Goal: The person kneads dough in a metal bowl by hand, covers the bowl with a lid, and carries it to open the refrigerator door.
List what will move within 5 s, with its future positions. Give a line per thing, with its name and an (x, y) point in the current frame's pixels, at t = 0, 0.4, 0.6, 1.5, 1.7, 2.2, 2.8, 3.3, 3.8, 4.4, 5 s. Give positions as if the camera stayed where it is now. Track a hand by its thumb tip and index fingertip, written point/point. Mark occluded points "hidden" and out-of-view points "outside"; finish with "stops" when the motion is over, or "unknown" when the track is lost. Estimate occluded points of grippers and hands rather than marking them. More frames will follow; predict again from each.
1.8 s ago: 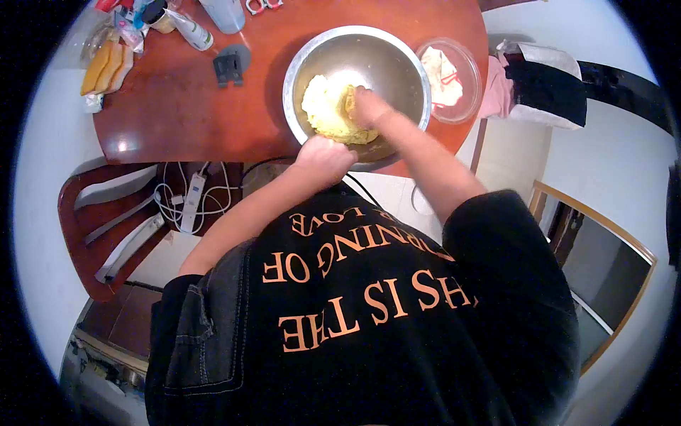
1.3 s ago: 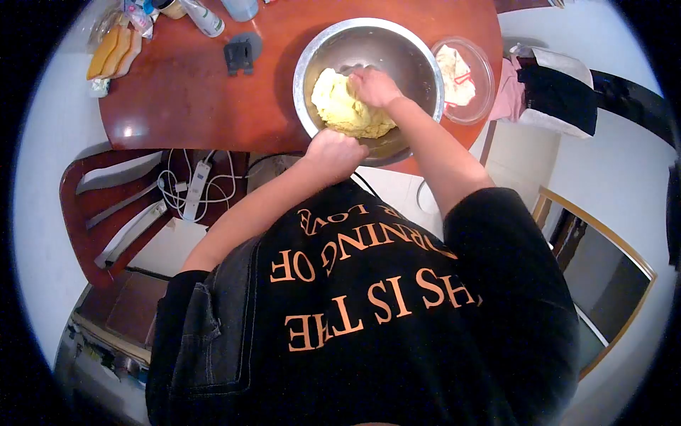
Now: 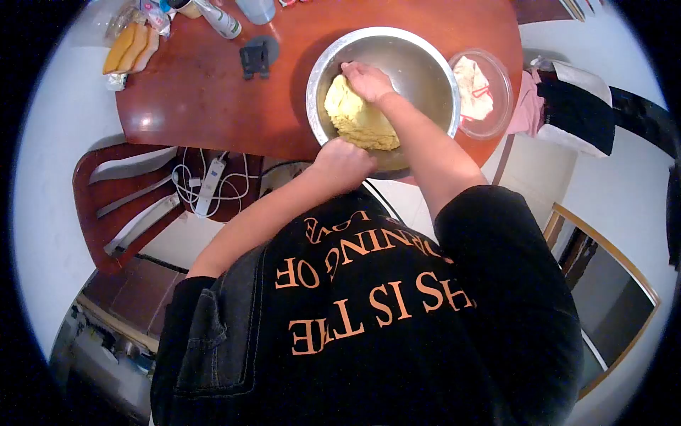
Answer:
yellow dough: (360, 115) (384, 119) (384, 116) (367, 116) (371, 116) (371, 116) (367, 116) (363, 126) (384, 123) (364, 118) (380, 116)
left hand: (361, 169)/(358, 168) (359, 169)/(362, 165) (357, 169)/(359, 167) (362, 169)/(359, 168) (359, 169)/(361, 166) (359, 168)/(359, 166) (360, 167)/(358, 167) (361, 167)/(361, 167) (362, 167)/(359, 168) (366, 168)/(368, 163) (340, 170)/(347, 148)
right hand: (342, 66)/(346, 75) (329, 116)/(335, 117) (332, 124)/(343, 125) (361, 80)/(361, 73) (375, 88)/(378, 84) (385, 88)/(392, 84) (356, 112)/(366, 100) (343, 90)/(349, 98) (334, 121)/(341, 117) (348, 94)/(343, 83) (414, 96)/(409, 91)

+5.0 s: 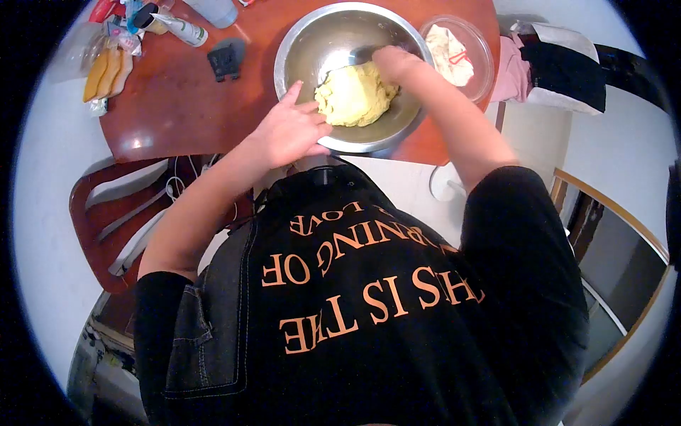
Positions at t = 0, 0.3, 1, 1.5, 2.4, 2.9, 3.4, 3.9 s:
left hand: (319, 153)/(323, 131) (355, 170)/(350, 145) (352, 170)/(336, 155) (356, 168)/(337, 155) (357, 170)/(344, 155) (357, 167)/(341, 151) (362, 168)/(344, 154) (365, 167)/(347, 154)
right hand: (387, 69)/(382, 66) (364, 95)/(361, 85) (346, 88)/(352, 75) (346, 88)/(352, 71) (319, 110)/(329, 103) (309, 86)/(320, 81) (370, 73)/(365, 64) (351, 92)/(354, 84)

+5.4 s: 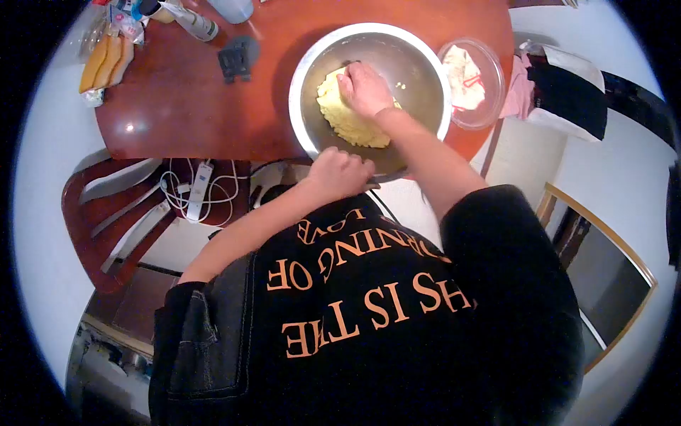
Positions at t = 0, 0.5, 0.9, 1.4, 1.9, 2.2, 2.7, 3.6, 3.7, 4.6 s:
yellow dough: (354, 108) (361, 107) (359, 109) (353, 120) (369, 123) (377, 112) (370, 103) (359, 114) stops
right hand: (341, 80)/(347, 74) (398, 100)/(396, 96) (378, 108)/(374, 106) (319, 79)/(324, 80) (327, 122)/(341, 118) (330, 134)/(336, 127) (322, 113)/(324, 104) (360, 102)/(360, 79) (359, 111)/(358, 89) (353, 82)/(360, 84)

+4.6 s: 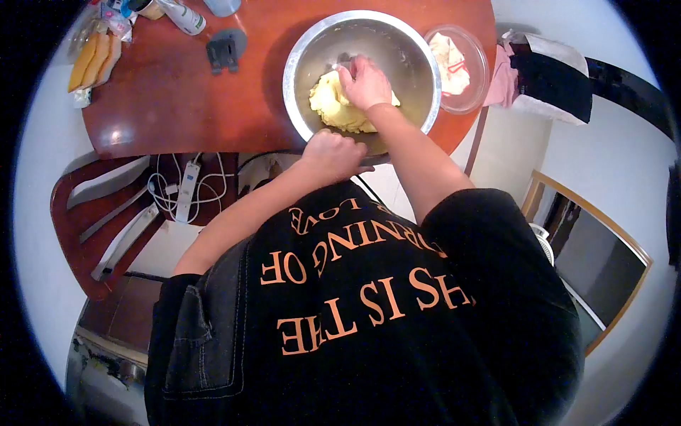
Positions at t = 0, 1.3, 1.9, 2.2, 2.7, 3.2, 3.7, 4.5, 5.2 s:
right hand: (341, 67)/(347, 70) (320, 68)/(326, 72) (382, 100)/(376, 89) (381, 108)/(379, 97) (354, 105)/(357, 85) (350, 74)/(360, 76) (323, 84)/(333, 78) (346, 52)/(342, 51) (306, 59)/(317, 62)

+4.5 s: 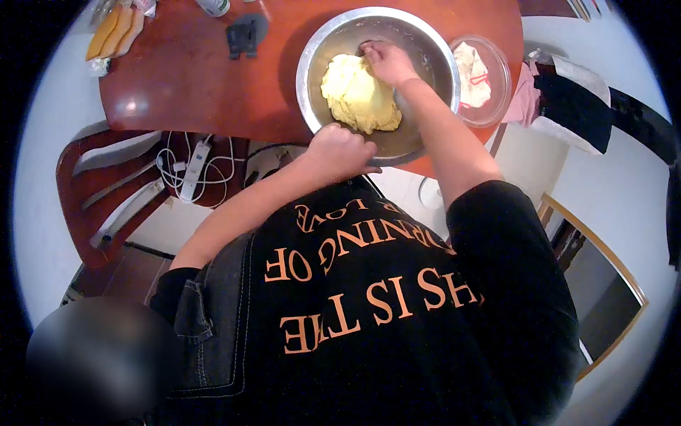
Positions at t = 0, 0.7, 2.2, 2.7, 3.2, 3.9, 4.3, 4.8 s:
right hand: (367, 50)/(363, 49) (325, 52)/(336, 57) (325, 94)/(327, 88) (377, 76)/(373, 68) (378, 60)/(380, 61) (363, 62)/(370, 63) (338, 74)/(349, 82) (337, 65)/(346, 68)

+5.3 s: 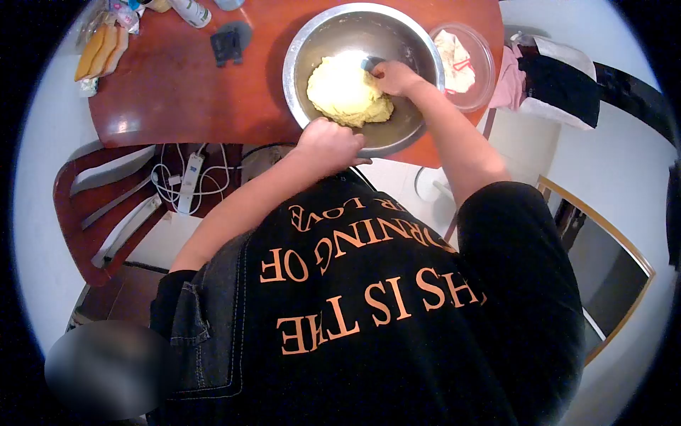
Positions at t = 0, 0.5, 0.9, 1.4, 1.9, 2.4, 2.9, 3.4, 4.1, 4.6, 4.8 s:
left hand: (365, 165)/(344, 150) (367, 166)/(345, 150) (367, 166)/(345, 148) (366, 164)/(347, 146) (366, 164)/(345, 149) (366, 164)/(346, 148) (368, 163)/(347, 149) (367, 163)/(347, 150) (359, 150)/(350, 145) (390, 164)/(399, 125) (350, 163)/(360, 127)
right hand: (375, 83)/(373, 77) (371, 75)/(368, 74) (321, 52)/(322, 60) (313, 72)/(318, 82) (307, 84)/(317, 80) (316, 62)/(321, 61) (352, 100)/(355, 89) (331, 62)/(335, 71) (318, 80)/(329, 79) (355, 43)/(350, 41) (383, 52)/(378, 50)

